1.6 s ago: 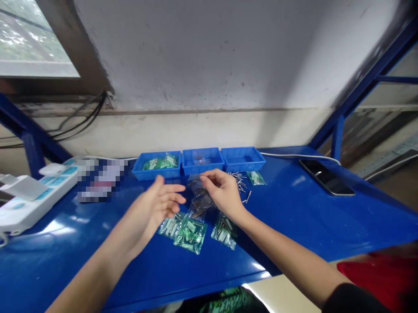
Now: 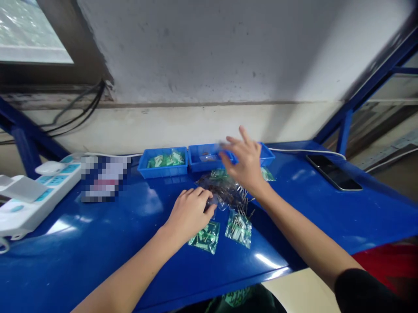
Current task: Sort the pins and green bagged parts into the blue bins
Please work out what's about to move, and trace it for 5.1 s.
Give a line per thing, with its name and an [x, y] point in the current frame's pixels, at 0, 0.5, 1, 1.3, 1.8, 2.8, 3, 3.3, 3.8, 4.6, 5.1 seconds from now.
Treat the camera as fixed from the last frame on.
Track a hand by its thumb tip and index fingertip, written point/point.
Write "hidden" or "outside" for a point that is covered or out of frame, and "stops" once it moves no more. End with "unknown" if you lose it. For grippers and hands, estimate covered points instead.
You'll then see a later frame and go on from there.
clear bag of pins: [214, 201] [213, 179] [212, 181] [212, 180] [212, 158] hidden hidden hidden hidden hidden hidden
clear bag of pins: hidden [211, 209] [211, 209] [211, 209] [215, 206] [212, 176] [207, 181] [203, 185] [214, 176] hidden hidden
bag of green parts: [186, 226] [186, 226] [186, 226] [186, 226] [186, 226] [186, 226] [186, 226] [186, 226] [186, 226] [204, 188] [203, 185]
left hand: [214, 205]/[212, 201] [206, 190]/[215, 179] [203, 180]/[203, 181] [207, 190]/[211, 191] [222, 213]/[217, 200] [196, 174]/[197, 184] [191, 168]/[202, 188] [199, 175]/[201, 188] [208, 192]/[213, 189] [197, 195]/[205, 195] [190, 179]/[204, 192]
right hand: [232, 151]/[228, 151] [213, 176]/[212, 168] [217, 185]/[209, 186] [216, 172]/[214, 184] [224, 165]/[219, 157] [221, 176]/[220, 168] [217, 186]/[207, 177] [214, 191]/[200, 193] [217, 173]/[215, 181] [209, 176]/[200, 188] [216, 185]/[211, 185]

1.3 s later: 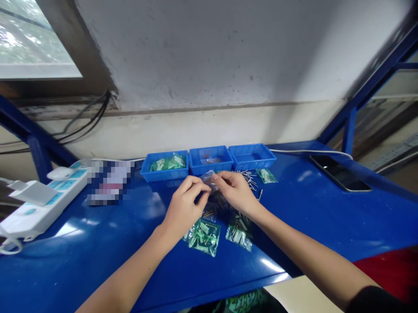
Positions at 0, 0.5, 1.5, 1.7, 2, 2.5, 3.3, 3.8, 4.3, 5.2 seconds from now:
clear bag of pins: [210, 182] [211, 160] hidden hidden hidden hidden hidden hidden hidden hidden
clear bag of pins: [210, 213] [214, 208] [210, 178] [205, 183] [202, 187] [212, 178] hidden hidden hidden hidden
bag of green parts: [185, 228] [185, 228] [185, 228] [185, 228] [185, 228] [185, 228] [202, 190] [202, 187] [202, 193] [163, 163]
left hand: [206, 191]/[210, 192] [221, 215]/[216, 202] [195, 176]/[196, 186] [189, 170]/[200, 189] [197, 177]/[200, 189] [206, 193]/[212, 191] [196, 197]/[203, 197] [188, 181]/[203, 194] [204, 203]/[206, 192] [183, 181]/[178, 167]
right hand: [214, 174]/[212, 186] [223, 167]/[218, 159] [219, 178]/[218, 170] [215, 187]/[205, 178] [212, 193]/[198, 195] [215, 175]/[214, 183] [207, 178]/[199, 190] [213, 187]/[209, 187] [208, 182]/[211, 194] [207, 218]/[190, 203]

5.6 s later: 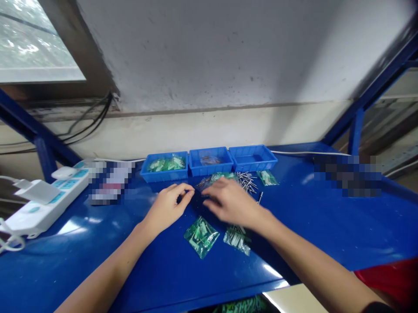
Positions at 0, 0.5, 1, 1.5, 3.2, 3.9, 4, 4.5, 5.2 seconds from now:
bag of green parts: [267, 178] [266, 176] [213, 189] [210, 192] [209, 185] [211, 191] [208, 193] [195, 210] [198, 188]
left hand: [192, 193]/[194, 192] [199, 201]/[203, 200] [210, 200]/[210, 192] [202, 196]/[199, 201] unknown
right hand: [210, 198]/[205, 194] [266, 181]/[270, 177] [217, 196]/[213, 179] [211, 199]/[208, 200] [216, 192]/[226, 206] [219, 192]/[222, 201] [219, 194]/[215, 194] [215, 214]/[202, 213] [221, 202]/[203, 195]

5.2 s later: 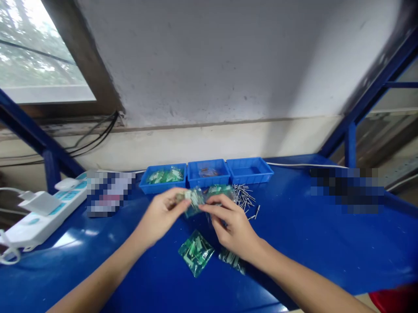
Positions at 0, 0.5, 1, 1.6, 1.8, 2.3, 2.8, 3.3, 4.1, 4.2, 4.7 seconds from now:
bag of green parts: [194, 201] [165, 176] hidden hidden hidden hidden hidden hidden hidden hidden hidden
bag of green parts: [218, 191] [215, 195] [215, 198] [199, 209] [204, 215] [198, 213] [202, 217] [158, 175] [163, 175] hidden hidden
bag of green parts: [196, 252] [196, 252] [196, 252] [196, 252] [196, 252] [196, 252] [196, 252] [196, 252] [196, 252] [196, 252] [196, 243]
left hand: [188, 196]/[188, 192] [182, 200]/[181, 191] [197, 218]/[201, 215] [197, 217]/[198, 220] [191, 220]/[204, 217] [192, 210]/[193, 222] [190, 221]/[200, 214] [158, 179]/[154, 178] [173, 195]/[176, 186] [191, 227]/[197, 211] [194, 222]/[205, 225]
right hand: [215, 216]/[197, 209] [214, 200]/[212, 191] [217, 199]/[215, 197] [205, 217]/[206, 220] [209, 205]/[210, 220] [209, 223]/[196, 222] [207, 213]/[199, 216] [205, 235]/[191, 227] [220, 201]/[218, 189] [222, 198]/[220, 187] [224, 193]/[220, 192]

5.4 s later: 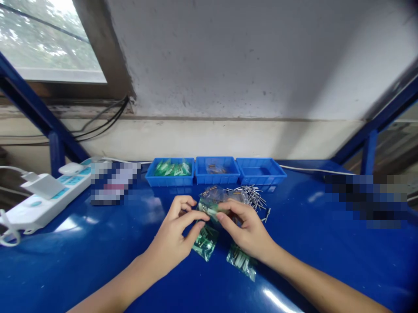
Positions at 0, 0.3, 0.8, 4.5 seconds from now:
bag of green parts: [210, 207] [206, 214] [210, 212] hidden
bag of green parts: [204, 243] [204, 243] [204, 243] [218, 210]
left hand: [200, 223]/[206, 223] [196, 210]/[203, 220] [200, 221]/[209, 224] unknown
right hand: [219, 214]/[216, 219] [223, 225]/[208, 221] [220, 218]/[207, 213] [228, 214]/[220, 206]

